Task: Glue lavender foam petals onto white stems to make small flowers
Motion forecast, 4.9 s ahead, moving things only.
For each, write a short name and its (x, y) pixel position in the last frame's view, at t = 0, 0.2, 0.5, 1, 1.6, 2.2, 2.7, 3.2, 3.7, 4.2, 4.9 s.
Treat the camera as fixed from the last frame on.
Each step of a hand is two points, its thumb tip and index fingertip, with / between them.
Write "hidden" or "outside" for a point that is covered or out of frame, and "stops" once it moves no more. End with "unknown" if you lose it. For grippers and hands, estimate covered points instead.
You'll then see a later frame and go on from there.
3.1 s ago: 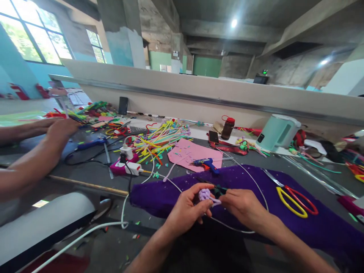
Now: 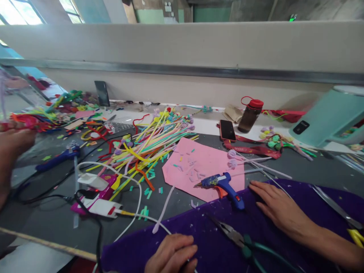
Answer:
lavender pipe cleaner with curled tip: (164, 208) (164, 208) (164, 208) (189, 179) (186, 172) (189, 187) (188, 230) (204, 217) (182, 226) (193, 230) (191, 228)
right hand: (257, 203)/(249, 188) (255, 203)/(246, 186) (255, 204)/(247, 187) (255, 202)/(246, 186) (253, 203)/(245, 186) (254, 200)/(245, 184) (223, 218)/(209, 205) (238, 222)/(229, 219) (246, 194)/(242, 200) (239, 195)/(239, 201) (229, 192)/(233, 193)

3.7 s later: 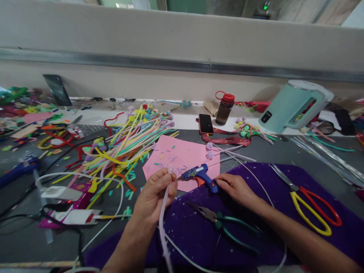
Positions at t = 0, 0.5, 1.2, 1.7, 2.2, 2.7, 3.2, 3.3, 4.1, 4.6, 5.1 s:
lavender pipe cleaner with curled tip: (162, 220) (172, 220) (171, 219) (160, 222) (183, 202) (191, 198) (183, 196) (182, 196) (180, 197) stops
blue hot glue gun: (199, 174) (199, 174) (198, 173) (196, 167) (203, 155) (207, 154) (206, 164) (206, 163) (206, 165) (205, 166) (203, 166)
left hand: (173, 177)/(174, 180) (185, 182)/(185, 184) (182, 179)/(182, 182) (157, 185)/(160, 185) (169, 168)/(172, 169) (173, 167)/(177, 171) (174, 168)/(176, 178) stops
right hand: (219, 182)/(216, 187) (214, 183)/(214, 188) (206, 183)/(210, 183) (204, 178)/(205, 176) (204, 165)/(200, 162) (208, 167)/(204, 167) (209, 179)/(206, 176) (209, 180)/(206, 176) (211, 185)/(207, 177) (210, 183)/(207, 176) (209, 182)/(206, 175)

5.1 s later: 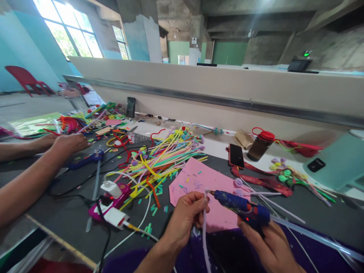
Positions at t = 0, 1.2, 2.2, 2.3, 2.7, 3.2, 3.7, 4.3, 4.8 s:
lavender pipe cleaner with curled tip: (204, 234) (183, 230) (191, 240) (189, 237) (180, 226) (180, 228) (179, 229) (169, 225) (169, 228)
blue hot glue gun: (243, 207) (238, 201) (219, 201) stops
left hand: (208, 198)/(207, 206) (188, 187)/(188, 189) (201, 203)/(199, 210) (197, 199)/(196, 205) (188, 192)/(186, 196) (189, 192)/(187, 197) (189, 192)/(186, 200) (175, 185)/(175, 186) (175, 185)/(176, 187)
right hand: (243, 229)/(238, 217) (241, 211)/(240, 216) (194, 174)/(194, 175) (189, 173)/(190, 173) (189, 177)/(189, 172) (204, 201)/(209, 195) (203, 193)/(211, 191) (196, 180)/(196, 180) (191, 171)/(193, 172)

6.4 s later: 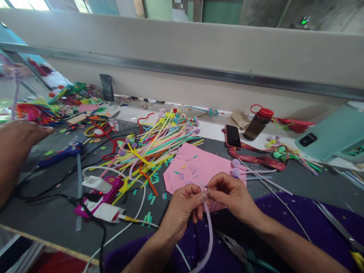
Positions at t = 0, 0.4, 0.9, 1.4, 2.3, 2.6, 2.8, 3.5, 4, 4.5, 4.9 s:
lavender pipe cleaner with curled tip: (210, 230) (205, 232) (206, 234) (204, 232) (194, 234) (194, 235) (190, 231) (188, 233) (188, 234) (188, 232) (190, 229)
left hand: (207, 193)/(204, 200) (208, 196)/(203, 203) (211, 201)/(207, 204) (210, 200)/(208, 204) (205, 203)/(206, 211) (207, 203)/(206, 211) (209, 204)/(207, 213) (211, 206)/(209, 213) (211, 207)/(209, 214) (209, 205)/(208, 212) (203, 200)/(205, 209)
right hand: (209, 194)/(210, 189) (209, 198)/(210, 200) (211, 202)/(211, 204) (211, 201)/(210, 203) (212, 202)/(208, 202) (217, 202)/(216, 206) (220, 192)/(220, 195) (217, 197)/(217, 199) (220, 197)/(217, 201) (222, 193)/(214, 193) (219, 192)/(211, 193)

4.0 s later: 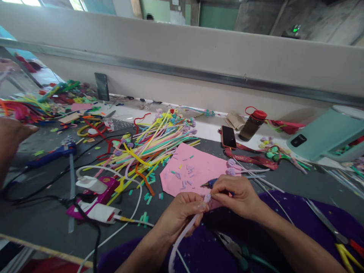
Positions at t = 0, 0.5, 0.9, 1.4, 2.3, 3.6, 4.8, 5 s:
lavender pipe cleaner with curled tip: (184, 231) (184, 230) (187, 226) (187, 228) (182, 231) (190, 228) (201, 230) (199, 230)
left hand: (207, 204)/(205, 212) (205, 203)/(204, 210) (199, 198)/(201, 207) (201, 202)/(203, 211) (204, 204)/(206, 213) (196, 196)/(199, 202) (207, 213)/(206, 216) (204, 209)/(203, 213)
right hand: (216, 195)/(213, 199) (217, 192)/(210, 192) (215, 191)/(207, 192) (214, 195)/(206, 192) (214, 196)/(208, 198) (207, 206)/(208, 218) (196, 234)/(194, 257) (197, 239)/(198, 256)

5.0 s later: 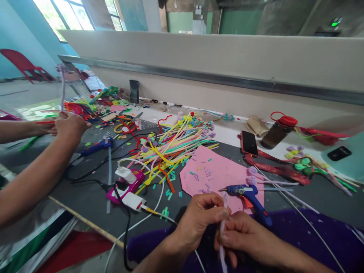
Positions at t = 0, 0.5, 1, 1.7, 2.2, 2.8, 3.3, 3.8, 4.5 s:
lavender pipe cleaner with curled tip: (222, 231) (216, 232) (215, 233) (209, 226) (219, 232) (222, 232) (220, 235) (214, 235) (225, 233)
left hand: (229, 211)/(227, 215) (227, 213)/(224, 214) (227, 216)/(223, 215) (215, 191)/(213, 199) (220, 188)/(217, 195) (222, 192)/(219, 200) (224, 194)/(221, 202) (220, 193)/(218, 200) (215, 189)/(214, 193)
right hand: (221, 240)/(220, 258) (199, 172)/(197, 173) (196, 175)/(196, 176) (216, 177)/(214, 175) (226, 189)/(226, 190) (227, 198)/(226, 202) (226, 197)/(226, 200) (229, 193)/(229, 197) (229, 200)/(229, 203)

